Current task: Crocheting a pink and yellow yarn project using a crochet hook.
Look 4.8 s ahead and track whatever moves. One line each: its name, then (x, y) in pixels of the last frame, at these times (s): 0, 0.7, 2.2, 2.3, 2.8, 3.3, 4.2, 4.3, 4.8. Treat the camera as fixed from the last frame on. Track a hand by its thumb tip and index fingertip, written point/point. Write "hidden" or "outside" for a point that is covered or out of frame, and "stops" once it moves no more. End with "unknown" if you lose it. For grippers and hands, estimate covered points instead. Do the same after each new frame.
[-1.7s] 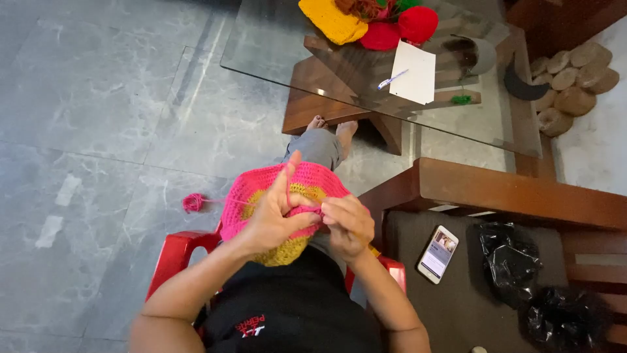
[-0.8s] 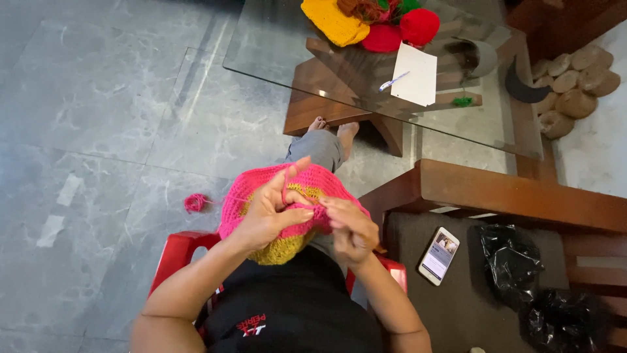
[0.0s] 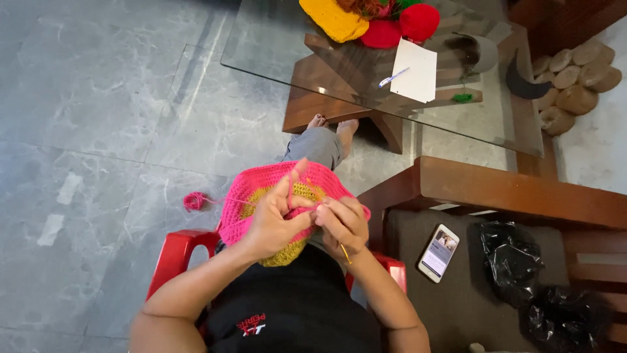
gold crochet hook: (334, 227) (346, 224) (345, 242) (345, 240) (348, 247) (366, 215) (353, 207) (355, 205) (326, 224)
left hand: (318, 217)/(307, 163) (305, 218)/(316, 171) (304, 223)/(316, 173) (308, 220)/(315, 170) (304, 214)/(311, 167) (313, 215)/(315, 167) (307, 220)/(309, 165) (306, 218)/(311, 166) (313, 210)/(306, 160)
right hand: (318, 217)/(317, 213) (341, 231)/(334, 221) (331, 242)/(327, 230) (329, 241)/(326, 229) (336, 247)/(336, 234) (363, 209)/(353, 213) (356, 201)/(341, 203) (358, 199)/(344, 203) (315, 214)/(315, 211)

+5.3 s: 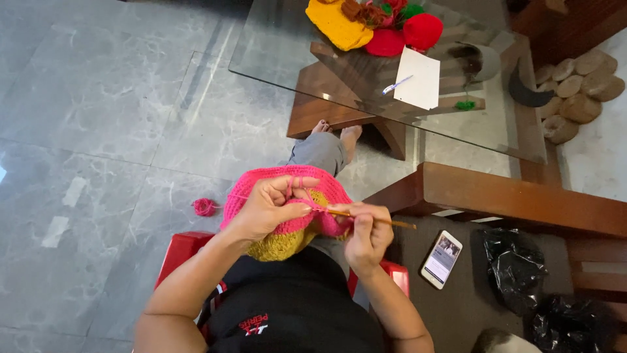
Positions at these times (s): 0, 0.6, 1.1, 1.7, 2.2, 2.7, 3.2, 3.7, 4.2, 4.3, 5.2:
gold crochet hook: (365, 218) (330, 226) (351, 226) (353, 226) (349, 235) (352, 235) (358, 219) (358, 202) (354, 213) (335, 228) (349, 216)
small pink yarn ball: (204, 207) (204, 207) (204, 207) (204, 207) (204, 207) (204, 207) (204, 207) (217, 213) (221, 220) stops
left hand: (314, 212)/(318, 179) (315, 206)/(302, 158) (313, 215)/(313, 170) (322, 218)/(315, 169) (318, 216)/(315, 170) (302, 209)/(307, 183) (306, 217)/(313, 186) (304, 193)/(305, 196) (316, 218)/(292, 150) (316, 216)/(289, 146) (317, 219)/(305, 160)
right hand: (368, 216)/(353, 215) (316, 214)/(319, 207) (345, 228)/(337, 214) (348, 226)/(340, 217) (330, 227)/(329, 215) (344, 234)/(338, 222) (355, 219)/(343, 216) (360, 192)/(348, 200) (339, 209)/(338, 215) (323, 210)/(321, 206) (340, 214)/(332, 206)

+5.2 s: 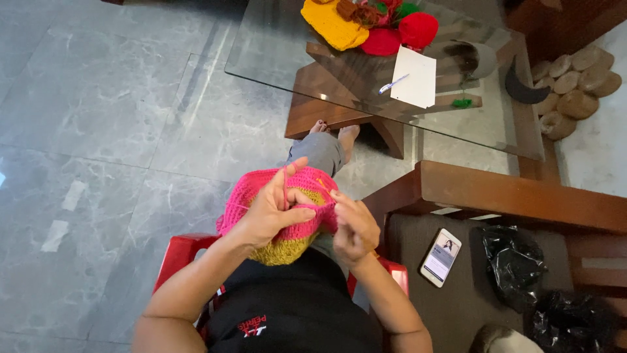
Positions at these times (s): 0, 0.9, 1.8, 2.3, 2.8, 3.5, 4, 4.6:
gold crochet hook: (347, 216) (338, 238) (339, 224) (351, 227) (340, 220) (352, 230) (344, 215) (356, 207)
left hand: (314, 219)/(302, 160) (306, 209)/(297, 160) (322, 220)/(311, 166) (309, 215)/(307, 165) (322, 221)/(309, 165) (299, 218)/(311, 177) (320, 225)/(314, 170) (312, 225)/(308, 166)
right hand: (337, 214)/(330, 205) (322, 231)/(322, 221) (321, 215)/(322, 207) (346, 227)/(338, 215) (328, 215)/(325, 210) (346, 229)/(337, 221) (330, 209)/(327, 207) (365, 199)/(348, 205)

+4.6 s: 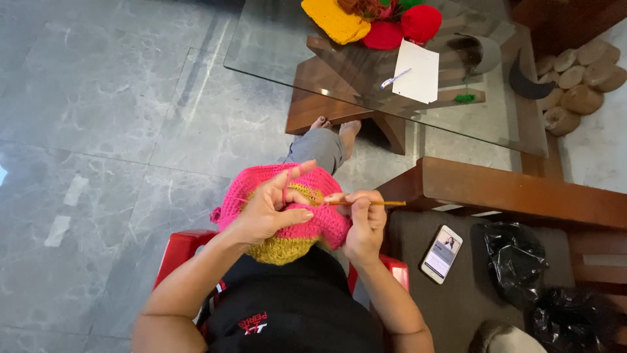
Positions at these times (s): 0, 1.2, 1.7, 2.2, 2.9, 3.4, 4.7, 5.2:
gold crochet hook: (357, 203) (349, 238) (364, 209) (347, 209) (338, 224) (356, 219) (355, 226) (360, 215)
left hand: (312, 222)/(308, 162) (306, 212)/(309, 176) (312, 213)/(314, 176) (320, 219)/(318, 175) (314, 216)/(292, 161) (306, 209)/(302, 161) (308, 217)/(310, 167) (304, 216)/(314, 181)
right hand: (366, 196)/(348, 201) (340, 239)/(336, 225) (363, 203)/(353, 208) (340, 204)/(331, 207) (320, 213)/(321, 207) (348, 217)/(339, 207) (348, 225)/(339, 215) (358, 213)/(347, 212)

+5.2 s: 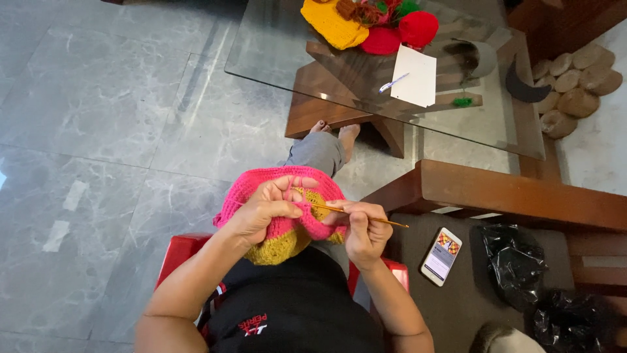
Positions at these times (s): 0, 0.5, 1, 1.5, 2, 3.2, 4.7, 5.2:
gold crochet hook: (360, 216) (354, 207) (355, 199) (351, 210) (348, 218) (327, 230) (363, 214) (332, 228)
left hand: (304, 217)/(314, 183) (315, 216)/(307, 167) (312, 218)/(314, 171) (315, 219)/(311, 166) (317, 217)/(305, 160) (317, 220)/(310, 169) (289, 199)/(300, 208) (320, 220)/(311, 170)
right hand: (358, 214)/(347, 213) (355, 202)/(341, 205) (361, 193)/(349, 199) (343, 203)/(335, 196) (332, 214)/(326, 206) (317, 228)/(317, 222) (367, 209)/(351, 213) (319, 223)/(317, 219)

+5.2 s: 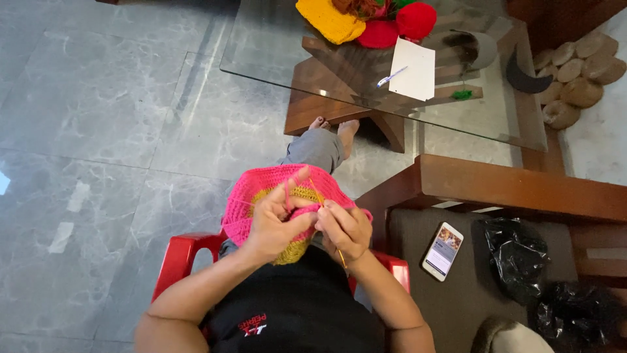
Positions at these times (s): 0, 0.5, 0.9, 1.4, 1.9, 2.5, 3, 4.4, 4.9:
gold crochet hook: (330, 227) (359, 219) (349, 212) (356, 196) (332, 223) (355, 222) (355, 220) (350, 214) (358, 201)
left hand: (318, 219)/(307, 168) (308, 209)/(308, 176) (321, 218)/(315, 176) (283, 188)/(289, 197) (319, 219)/(306, 166) (303, 215)/(308, 177) (304, 217)/(309, 189) (318, 226)/(316, 170) (310, 219)/(314, 177)
right hand: (317, 222)/(315, 217) (363, 219)/(348, 214) (345, 209)/(335, 206) (366, 189)/(353, 195) (319, 215)/(319, 211) (350, 221)/(338, 212) (354, 221)/(342, 216) (341, 213)/(334, 208) (369, 194)/(355, 200)

